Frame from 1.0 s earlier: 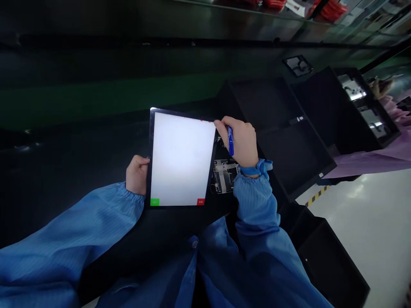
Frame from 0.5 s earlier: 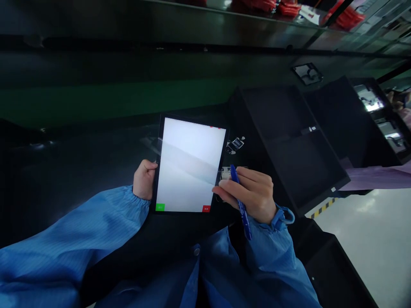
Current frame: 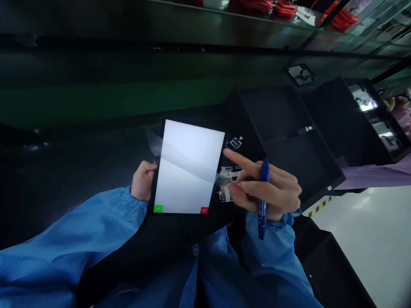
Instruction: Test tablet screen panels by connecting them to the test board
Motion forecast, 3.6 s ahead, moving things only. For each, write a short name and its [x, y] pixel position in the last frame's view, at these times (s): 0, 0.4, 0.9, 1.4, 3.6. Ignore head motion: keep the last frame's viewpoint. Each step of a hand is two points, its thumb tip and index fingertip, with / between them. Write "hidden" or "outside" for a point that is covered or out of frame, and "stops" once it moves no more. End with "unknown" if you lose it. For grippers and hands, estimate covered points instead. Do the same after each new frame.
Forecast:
blue marker pen: [263, 198] [249, 136] [240, 148] [233, 139] [246, 135]
tablet screen panel: [189, 167] [189, 172] [190, 173] [187, 177] [183, 168]
clear protective film: [183, 158] [180, 164] [195, 173] [169, 157] [182, 173]
left hand: [155, 164]/[150, 169] [158, 159]/[158, 163] [158, 166]/[156, 168] [161, 166]/[163, 167] [155, 163]/[149, 161]
right hand: [223, 180]/[240, 195] [211, 123]/[216, 111] [212, 156]/[211, 130] [213, 143]/[215, 107] [238, 118]/[231, 117]

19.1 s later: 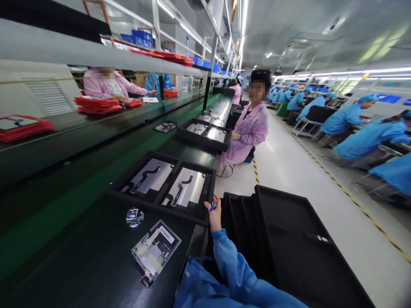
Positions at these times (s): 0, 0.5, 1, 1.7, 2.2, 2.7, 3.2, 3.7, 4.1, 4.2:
blue marker pen: [213, 206] [204, 200] [202, 204] [203, 198] [199, 197] [152, 241] [108, 272] outside outside outside
tablet screen panel: [148, 178] [150, 171] [115, 193] outside outside outside outside outside outside outside
black two-compartment tray: [166, 186] [166, 175] stops
square test circuit board: [156, 250] [156, 250] [156, 250] [156, 250] [156, 250] [146, 240] [95, 277] [90, 279] stops
right hand: [205, 197]/[211, 191] [202, 195]/[201, 188] [197, 195]/[200, 188] [196, 195]/[198, 185] [188, 193]/[192, 182] [140, 256]/[135, 226] [80, 278]/[76, 274] outside outside outside

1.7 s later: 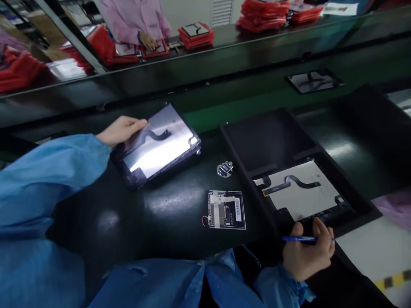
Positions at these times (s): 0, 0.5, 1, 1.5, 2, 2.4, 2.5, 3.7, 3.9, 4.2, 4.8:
blue marker pen: [307, 239] [317, 247] [222, 212] [192, 213] [165, 216] [162, 220] [164, 216] [207, 197] stops
tablet screen panel: [157, 145] [158, 172] [131, 201] [148, 191] [149, 188] [147, 186] [147, 186] [144, 189] stops
square test circuit board: [226, 210] [226, 210] [218, 203] [185, 199] [182, 195] [182, 195] [182, 195] [200, 196] [202, 196] stops
left hand: [151, 120]/[146, 131] [158, 152]/[157, 156] [108, 201]/[111, 209] [118, 193]/[121, 191] [129, 196]/[125, 186] [128, 195]/[124, 186] [128, 195]/[124, 187] [177, 198]/[180, 195] [180, 199]/[183, 196] stops
right hand: [298, 223]/[316, 218] [302, 223]/[321, 216] [207, 210]/[218, 186] [180, 195]/[179, 187] [147, 211]/[157, 220] [147, 214]/[154, 223] [150, 209]/[158, 220] [196, 186]/[197, 187] [195, 187]/[195, 188] stops

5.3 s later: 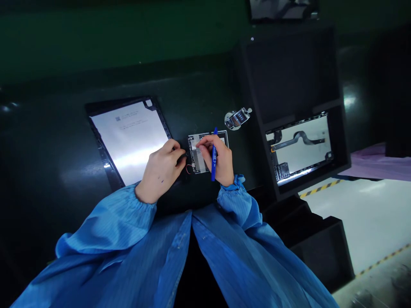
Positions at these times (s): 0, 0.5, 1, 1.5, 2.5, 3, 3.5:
blue marker pen: [214, 156] [214, 155] [207, 150] [202, 182] [253, 158] [216, 168] [229, 155]
tablet screen panel: [130, 141] [130, 141] [130, 141] [130, 141] [204, 128] [143, 149] hidden
left hand: [182, 155]/[185, 153] [183, 155]/[185, 154] [184, 154]/[187, 155] [113, 196]/[103, 169] [175, 179]/[191, 158] [84, 152]/[120, 138] unknown
right hand: [200, 146]/[198, 145] [201, 147]/[199, 145] [191, 149]/[194, 144] [190, 174]/[191, 173] [214, 141]/[215, 107] [191, 151]/[186, 129] [221, 143]/[216, 146]

